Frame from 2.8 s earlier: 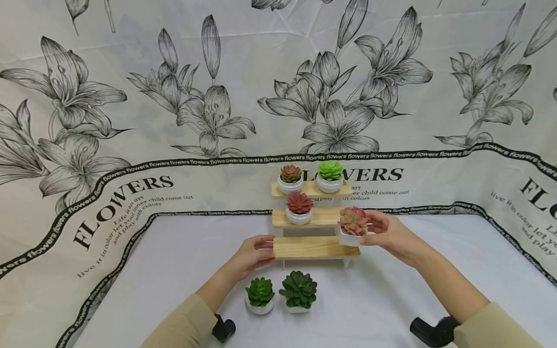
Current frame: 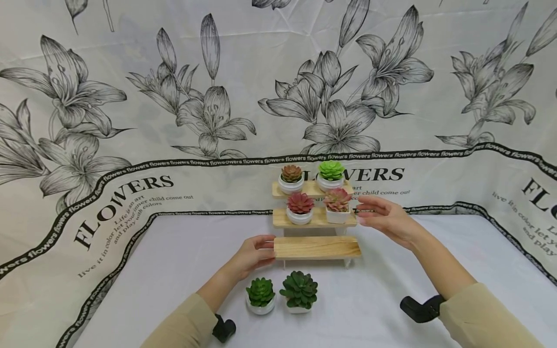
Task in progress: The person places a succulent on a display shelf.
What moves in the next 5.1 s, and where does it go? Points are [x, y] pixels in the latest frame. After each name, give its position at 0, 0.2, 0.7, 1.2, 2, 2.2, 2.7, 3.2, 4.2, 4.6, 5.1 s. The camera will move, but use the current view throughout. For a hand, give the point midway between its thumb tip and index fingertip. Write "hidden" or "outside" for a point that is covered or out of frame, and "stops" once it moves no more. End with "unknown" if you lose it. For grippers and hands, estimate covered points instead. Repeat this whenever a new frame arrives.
dark green succulent in white square pot: [299, 292] [299, 292] [299, 292] [299, 292] [299, 292] [299, 292] [298, 292] [297, 292] [298, 291] [300, 286] [303, 278]
right hand: [367, 208] [371, 214] [365, 236] [347, 262] [326, 283] [321, 286] [313, 291] [311, 292] [312, 293] [315, 288] [319, 281]

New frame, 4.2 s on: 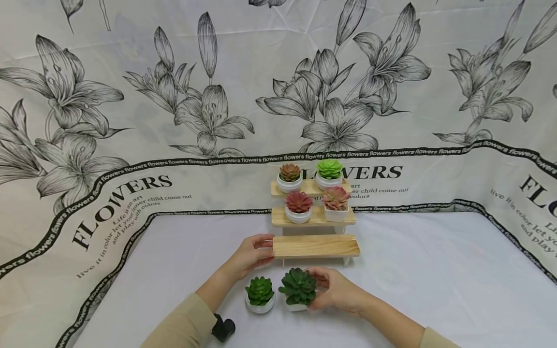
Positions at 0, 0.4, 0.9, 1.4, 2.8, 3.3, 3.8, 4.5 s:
dark green succulent in white square pot: [298, 289] [300, 284] [302, 276] [306, 266] [301, 241] [300, 238] stops
right hand: [311, 291] [314, 286] [318, 279] [321, 267] [317, 241] stops

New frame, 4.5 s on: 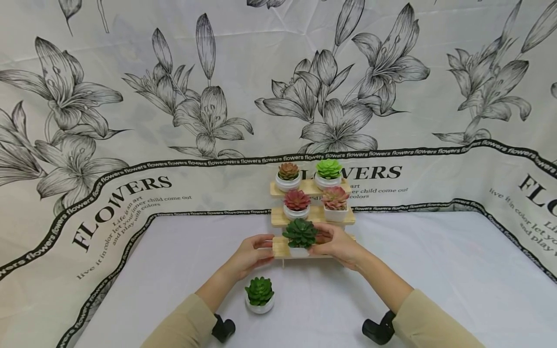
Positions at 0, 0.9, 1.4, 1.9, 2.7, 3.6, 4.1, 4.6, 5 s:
green succulent in white round pot: [259, 295] [259, 295] [259, 295] [259, 295] [259, 295] [260, 296] [268, 297] [281, 296] [296, 292]
right hand: [317, 237] [329, 243] [333, 255] [321, 271] [282, 285] [271, 294] [278, 295] [289, 293] [304, 289]

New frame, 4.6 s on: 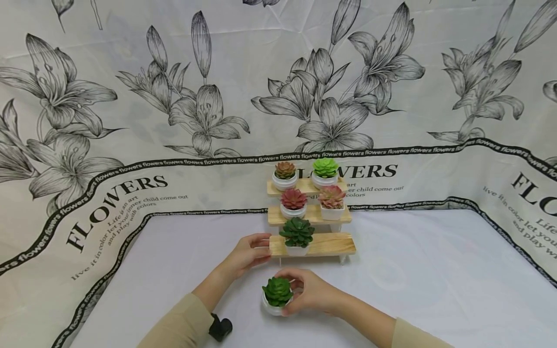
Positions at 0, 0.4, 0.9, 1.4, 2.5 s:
green succulent in white round pot: [278, 295] [292, 291] [309, 283] [325, 269] hidden
right hand: [286, 293] [300, 289] [317, 279] [332, 267] unknown

